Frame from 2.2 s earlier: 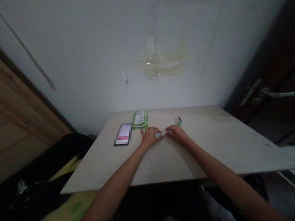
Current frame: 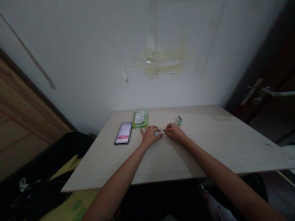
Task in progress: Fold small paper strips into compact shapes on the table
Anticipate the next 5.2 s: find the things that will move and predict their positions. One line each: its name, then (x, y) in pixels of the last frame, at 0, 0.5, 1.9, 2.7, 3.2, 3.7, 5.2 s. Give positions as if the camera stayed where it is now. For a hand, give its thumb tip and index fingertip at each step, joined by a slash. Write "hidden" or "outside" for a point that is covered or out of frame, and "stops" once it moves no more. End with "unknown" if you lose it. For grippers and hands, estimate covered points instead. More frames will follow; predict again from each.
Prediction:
left hand: (163, 134)/(160, 131) (162, 134)/(160, 131) (160, 134)/(160, 131) (160, 134)/(160, 131) (161, 134)/(161, 131) (158, 135)/(158, 127) (158, 132)/(158, 125)

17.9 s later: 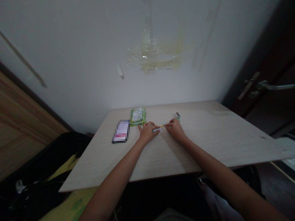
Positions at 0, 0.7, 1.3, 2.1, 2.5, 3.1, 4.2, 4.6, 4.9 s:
right hand: (166, 126)/(165, 125) (166, 125)/(165, 125) (165, 127)/(167, 125) (164, 132)/(167, 125) (166, 130)/(166, 125) (165, 131)/(164, 130) (165, 126)/(165, 125) (165, 128)/(166, 125) (164, 130)/(166, 125)

